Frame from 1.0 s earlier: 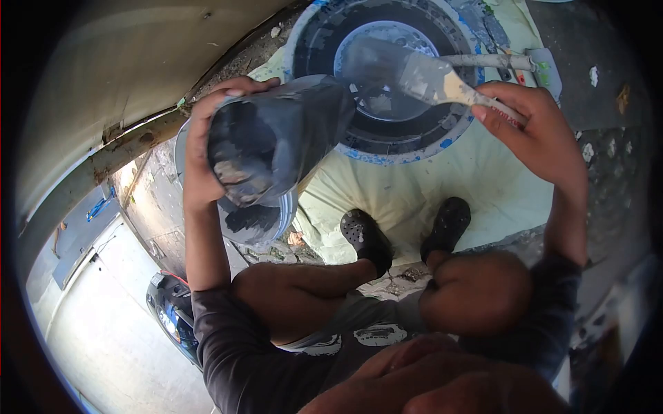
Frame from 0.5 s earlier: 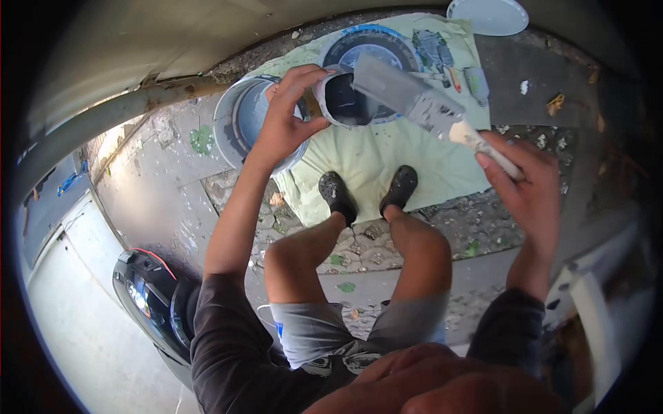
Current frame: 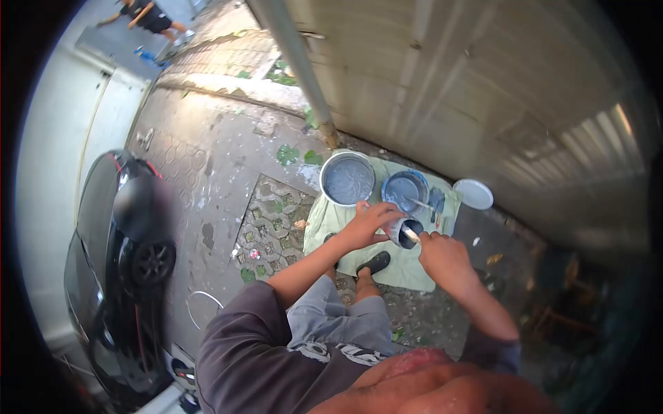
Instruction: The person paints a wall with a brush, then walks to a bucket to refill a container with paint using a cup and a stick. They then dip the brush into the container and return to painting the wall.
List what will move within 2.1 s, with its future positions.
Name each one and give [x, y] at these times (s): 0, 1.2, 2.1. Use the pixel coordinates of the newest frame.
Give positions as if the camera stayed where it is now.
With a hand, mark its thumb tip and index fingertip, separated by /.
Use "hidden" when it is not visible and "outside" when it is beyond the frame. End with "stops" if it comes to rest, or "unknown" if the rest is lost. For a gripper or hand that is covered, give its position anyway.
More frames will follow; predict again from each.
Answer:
paint-covered cut plastic container: [404, 231] [155, 226] [143, 86]
wooden-handled paintbrush: [414, 236] [145, 227] [140, 78]
left hand: [385, 237]/[401, 214] [163, 240]/[146, 223] [144, 95]/[137, 87]
right hand: [426, 252]/[429, 242] [145, 232]/[147, 222] [141, 78]/[143, 75]

